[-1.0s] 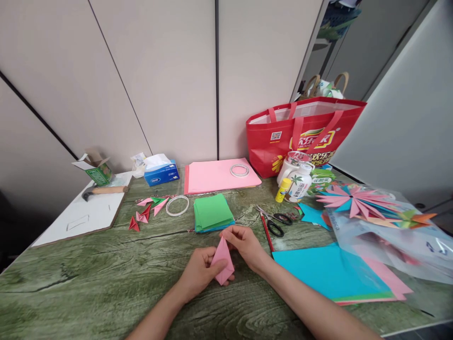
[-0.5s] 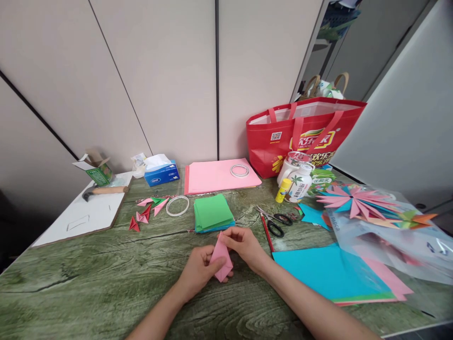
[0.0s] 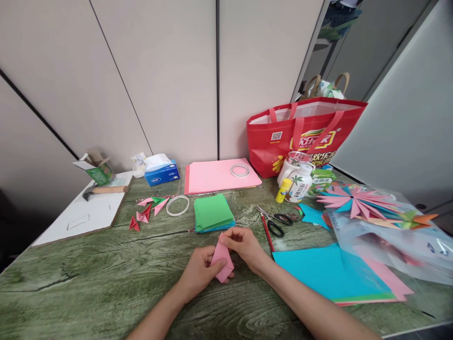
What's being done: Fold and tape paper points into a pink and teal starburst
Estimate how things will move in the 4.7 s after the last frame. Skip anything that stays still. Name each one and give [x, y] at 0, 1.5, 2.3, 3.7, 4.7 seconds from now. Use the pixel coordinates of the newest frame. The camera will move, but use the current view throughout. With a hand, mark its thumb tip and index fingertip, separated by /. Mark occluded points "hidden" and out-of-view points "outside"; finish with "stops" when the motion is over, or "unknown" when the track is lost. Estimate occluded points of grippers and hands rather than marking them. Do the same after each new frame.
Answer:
folded pink paper point: [222, 260] [217, 251] [217, 253] [226, 269] [216, 252]
left hand: [232, 262]/[229, 265] [217, 242]/[222, 253] [221, 247]/[221, 253] [232, 259]/[222, 271] [219, 247]/[219, 254]
right hand: [220, 240]/[224, 243] [220, 241]/[217, 238] [218, 244]/[217, 239] [222, 237]/[228, 252] [217, 240]/[221, 248]

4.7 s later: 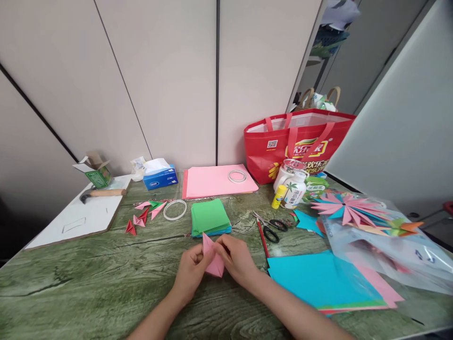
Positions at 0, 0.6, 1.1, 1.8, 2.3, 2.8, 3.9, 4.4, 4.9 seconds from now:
folded pink paper point: [212, 257] [209, 251] [212, 261] [216, 270] [214, 258] [211, 246] [211, 249] stops
left hand: [215, 252]/[215, 259] [210, 245]/[208, 256] [205, 242]/[202, 263] [210, 249]/[204, 270] [205, 244]/[200, 265] [210, 244]/[206, 263] [207, 245]/[204, 233] [208, 247]/[206, 242] [209, 248]/[209, 245]
right hand: [213, 245]/[217, 254] [210, 255]/[212, 248] [206, 259]/[220, 264] [203, 266]/[211, 268] [204, 273]/[210, 264] [210, 257]/[213, 246] [214, 248]/[217, 234] [214, 245]/[214, 240] [213, 247]/[212, 244]

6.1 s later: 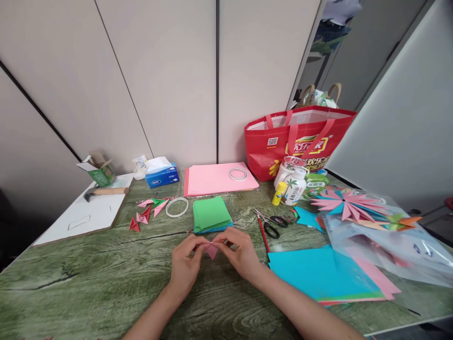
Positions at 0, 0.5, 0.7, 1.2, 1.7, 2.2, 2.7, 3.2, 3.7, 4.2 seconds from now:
folded pink paper point: [212, 249] [210, 232] [211, 232] [212, 232] [212, 232] [212, 233] [215, 237] [218, 240] [212, 234] [209, 240]
left hand: [207, 244]/[210, 247] [208, 238]/[203, 228] [208, 239]/[203, 230] [211, 243]/[208, 241] [212, 243]/[210, 245] [212, 242]/[205, 242] [214, 245]/[208, 245] [218, 249]/[208, 245] [212, 241]/[207, 232] [214, 244]/[213, 248]
right hand: [216, 244]/[215, 247] [216, 247]/[214, 247] [215, 243]/[217, 240] [215, 244]/[216, 242] [214, 244]/[218, 240] [215, 244]/[221, 241] [214, 244]/[217, 244] [214, 242]/[225, 249] [213, 246]/[216, 244] [211, 252]/[214, 246]

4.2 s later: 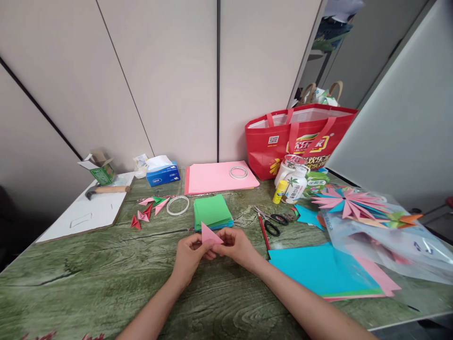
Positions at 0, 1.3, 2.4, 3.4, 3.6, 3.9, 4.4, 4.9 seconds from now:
folded pink paper point: [210, 237] [205, 237] [208, 235] [208, 247] [210, 251] [209, 249] [211, 242] [213, 249]
right hand: [212, 250]/[215, 244] [212, 245]/[212, 240] [214, 239]/[215, 239] [217, 236]/[216, 245] [216, 246]/[218, 252] [215, 249]/[217, 254] [217, 242]/[217, 247] [217, 248]/[217, 249]

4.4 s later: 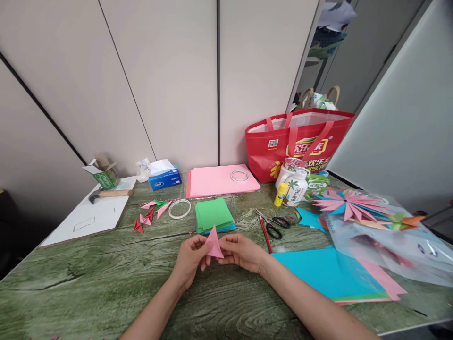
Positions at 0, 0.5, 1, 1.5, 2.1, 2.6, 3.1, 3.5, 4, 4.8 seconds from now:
left hand: [215, 242]/[213, 249] [218, 245]/[215, 252] [220, 248]/[217, 246] [216, 242]/[216, 240] [221, 248]/[213, 246] [211, 237]/[216, 249] [216, 241]/[216, 255] [218, 244]/[214, 254] [218, 244]/[216, 253] [218, 246]/[218, 251]
right hand: [220, 245]/[219, 250] [219, 250]/[219, 252] [216, 244]/[221, 250] [217, 242]/[221, 248] [218, 240]/[217, 243] [218, 242]/[217, 242] [218, 242]/[218, 242] [217, 242]/[221, 242] [219, 241]/[222, 241] [217, 245]/[221, 245]

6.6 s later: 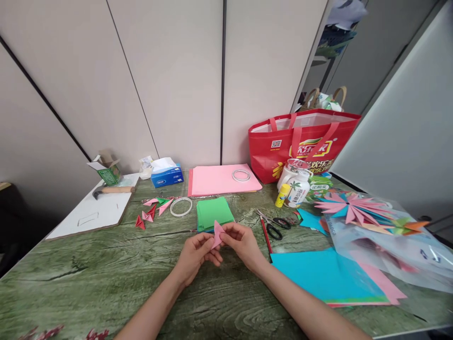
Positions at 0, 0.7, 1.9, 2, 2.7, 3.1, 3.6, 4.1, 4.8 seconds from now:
left hand: [215, 240]/[218, 244] [215, 240]/[216, 241] [210, 240]/[209, 238] [209, 240]/[209, 240] [212, 239]/[210, 240] [214, 242]/[215, 241] [216, 243]/[218, 244] [220, 245]/[218, 248] [216, 239]/[216, 241]
right hand: [220, 236]/[220, 235] [215, 243]/[217, 236] [215, 240]/[214, 238] [214, 240]/[213, 240] [216, 244]/[216, 232] [218, 244]/[216, 240] [218, 244]/[217, 243] [219, 244]/[217, 246] [224, 235]/[223, 240]

